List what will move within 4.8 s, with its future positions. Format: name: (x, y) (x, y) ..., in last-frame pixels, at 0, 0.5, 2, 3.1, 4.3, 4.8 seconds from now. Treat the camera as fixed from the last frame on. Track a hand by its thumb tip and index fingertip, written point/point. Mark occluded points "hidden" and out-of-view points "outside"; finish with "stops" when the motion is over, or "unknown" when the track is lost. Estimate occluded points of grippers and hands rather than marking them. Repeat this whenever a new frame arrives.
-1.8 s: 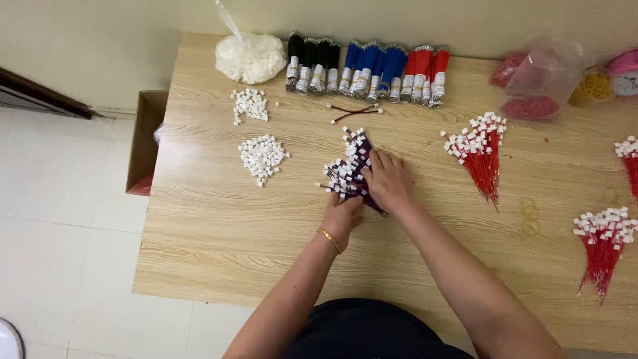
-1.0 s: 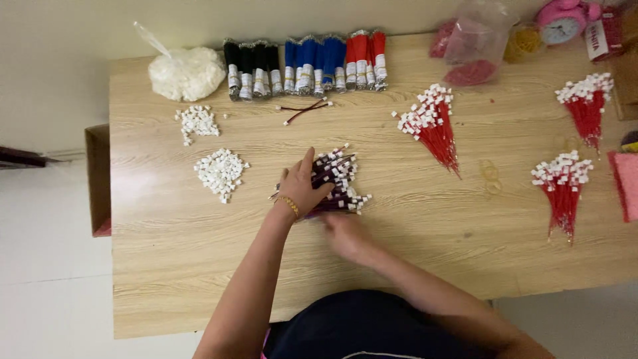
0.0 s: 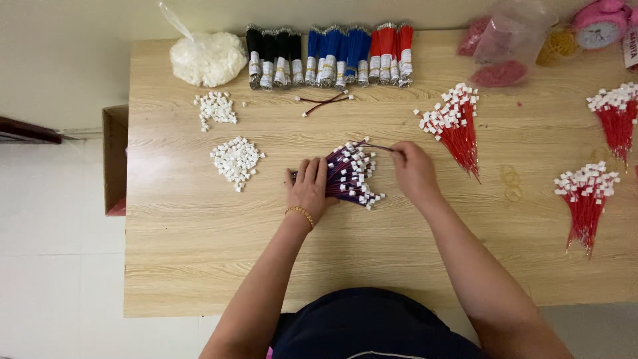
bundle of red-and-blue wires with white connectors: (339, 176) (343, 175) (348, 175) (189, 249) (184, 232) (181, 229)
bundle of red wires with white connectors: (454, 126) (454, 126) (454, 126) (453, 125) (356, 164) (361, 173)
red-and-blue wire with white connector: (382, 148) (399, 118) hidden hidden hidden hidden
left hand: (336, 202)/(324, 159) (338, 201)/(326, 159) (339, 202)/(327, 166) (201, 272)/(168, 273) (213, 251)/(152, 250) (207, 247)/(143, 244)
right hand: (390, 160)/(389, 154) (417, 140)/(419, 129) (390, 196)/(392, 184) (438, 161)/(450, 143) (348, 207)/(365, 154) (344, 62)/(366, 53)

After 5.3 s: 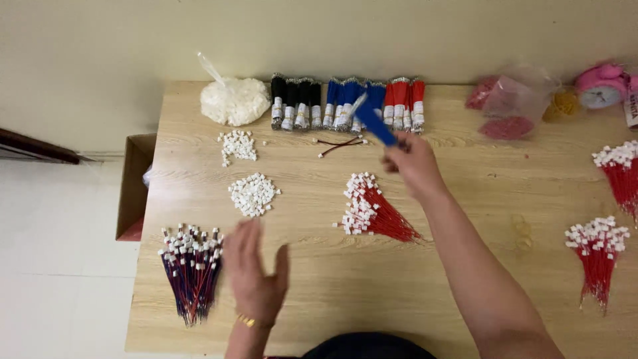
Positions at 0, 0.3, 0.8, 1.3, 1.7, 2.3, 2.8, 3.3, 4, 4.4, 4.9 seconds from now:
bundle of blue wires: (374, 122) (386, 223) (397, 252) (409, 257) (407, 257) (403, 261) (393, 251) (378, 236) (380, 246) (394, 259) (391, 256)
yellow rubber band: hidden (391, 220) (401, 237) (409, 240) (412, 247) (436, 249) (398, 242) (394, 233) (397, 238) (399, 242) (485, 236)
left hand: (285, 242)/(256, 223) (376, 228)/(377, 189) (403, 263)/(391, 229) (411, 264)/(397, 229) (402, 265)/(399, 235) (392, 265)/(397, 244) (380, 250)/(388, 231) (370, 242)/(374, 221) (373, 247)/(370, 224) (375, 258)/(388, 237) (380, 262)/(378, 238)
right hand: (385, 152)/(386, 138) (393, 232)/(382, 211) (414, 253)/(417, 252) (428, 255)/(427, 260) (420, 257)/(427, 262) (437, 235)/(434, 238) (406, 248)/(405, 244) (409, 240)/(413, 234) (461, 230)/(458, 229) (405, 244)/(402, 231) (469, 224)/(467, 226)

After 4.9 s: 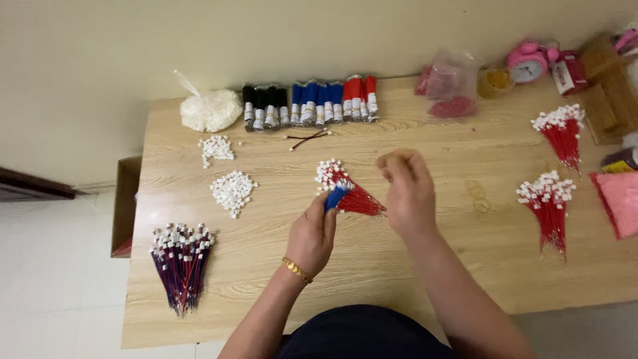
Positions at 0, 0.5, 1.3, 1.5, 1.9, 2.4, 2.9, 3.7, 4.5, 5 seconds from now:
bundle of red wires with white connectors: (348, 192) (348, 192) (349, 187) (350, 192) (333, 207) (335, 238) stops
bundle of blue wires: (335, 197) (350, 204) (404, 186) (418, 177) (407, 173) (405, 180) (416, 190) stops
small bunch of blue wires: hidden hidden hidden hidden hidden hidden (439, 168) (384, 183) (347, 180) (350, 176)
yellow rubber band: (427, 186) (482, 188) hidden hidden hidden hidden hidden hidden hidden hidden
red wire with white connector: hidden hidden hidden hidden (354, 178) (354, 178) (349, 181) (333, 202) (329, 186) (333, 186)
left hand: (333, 212)/(331, 193) (341, 221)/(348, 213) (350, 193)/(341, 170) (350, 218)/(355, 179) (343, 222)/(338, 192) (336, 173)/(342, 163) (332, 178)/(330, 179) (323, 207)/(326, 204) (319, 190)/(321, 180) (321, 186)/(324, 177)
right hand: (390, 159)/(389, 161) (484, 195)/(498, 188) (411, 202)/(416, 205) (421, 194)/(433, 195) (400, 186)/(419, 172) (410, 182)/(416, 184) (434, 169)/(434, 171) (375, 179)/(372, 181) (335, 184)/(337, 183) (341, 183)/(340, 182)

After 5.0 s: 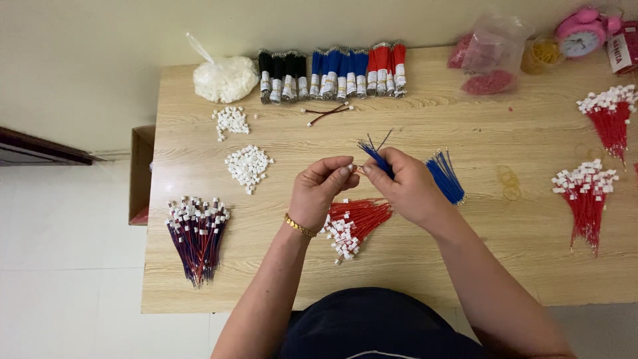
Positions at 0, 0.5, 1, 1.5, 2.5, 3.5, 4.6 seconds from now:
small bunch of blue wires: (380, 162) (378, 165) (368, 166) (414, 134) (383, 165) (374, 167) (372, 168)
red wire with white connector: (359, 171) (358, 170) (356, 172) (345, 152) stops
left hand: (345, 170)/(348, 159) (347, 172)/(351, 162) (352, 173)/(353, 164) (328, 164)/(324, 149) (345, 176)/(346, 170) (346, 174)/(350, 170) (345, 175)/(347, 159)
right hand: (369, 168)/(368, 167) (367, 172)/(371, 171) (362, 172)/(365, 171) (413, 141)/(407, 145) (371, 169)/(372, 171) (364, 169)/(366, 165) (363, 174)/(365, 174)

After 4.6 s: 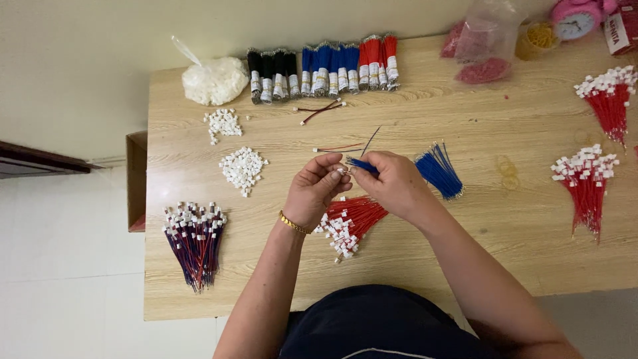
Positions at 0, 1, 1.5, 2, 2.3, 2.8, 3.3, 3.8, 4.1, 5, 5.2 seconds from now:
small bunch of blue wires: (365, 167) (405, 123) (358, 156) (357, 152) (363, 160) (397, 152) (408, 154) (349, 208) (370, 184) (387, 175) (380, 179)
red wire with white connector: (347, 171) (353, 157) (335, 133) stops
single blue wire: (370, 143) (370, 143) hidden hidden hidden (373, 179) (376, 181) (377, 167) hidden hidden hidden
left hand: (339, 174)/(340, 158) (324, 160)/(325, 152) (318, 153)/(318, 142) (343, 167)/(343, 159) (345, 174)/(346, 167) (350, 195)/(366, 195) (370, 216)/(367, 208) (338, 205)/(341, 200) (342, 191)/(341, 186) (343, 200)/(342, 194) (334, 190)/(339, 183)
right hand: (356, 173)/(359, 173) (395, 125)/(391, 133) (359, 162)/(362, 157) (350, 160)/(353, 161) (349, 165)/(352, 170) (369, 155)/(376, 144) (378, 154)/(388, 149) (359, 198)/(345, 198) (371, 189)/(366, 181) (372, 179)/(373, 178) (366, 187)/(372, 184)

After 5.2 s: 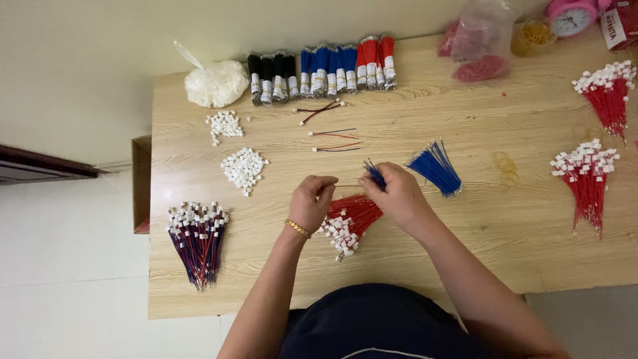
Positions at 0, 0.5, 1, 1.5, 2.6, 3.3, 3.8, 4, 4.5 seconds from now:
small bunch of blue wires: (376, 176) (373, 185) (369, 184) (380, 149) (364, 181) (360, 185) (359, 178) (356, 177) (385, 141)
red wire with white connector: (346, 185) (350, 192) (353, 192) (351, 173) (338, 163) stops
red wire with white connector: hidden hidden hidden hidden (340, 192) (346, 192) (348, 187) (347, 184) (346, 172)
left hand: (332, 188)/(337, 181) (344, 192)/(350, 182) (347, 192)/(351, 181) (332, 171)/(334, 164) (329, 195)/(331, 191) (337, 186)/(346, 184) (340, 183)/(347, 181) (344, 180)/(348, 179) (326, 170)/(327, 163)
right hand: (361, 183)/(368, 180) (359, 193)/(365, 192) (358, 196)/(367, 195) (373, 149)/(372, 153) (352, 191)/(355, 193) (352, 194)/(358, 190) (353, 191)/(360, 187) (350, 188)/(357, 183) (380, 143)/(377, 147)

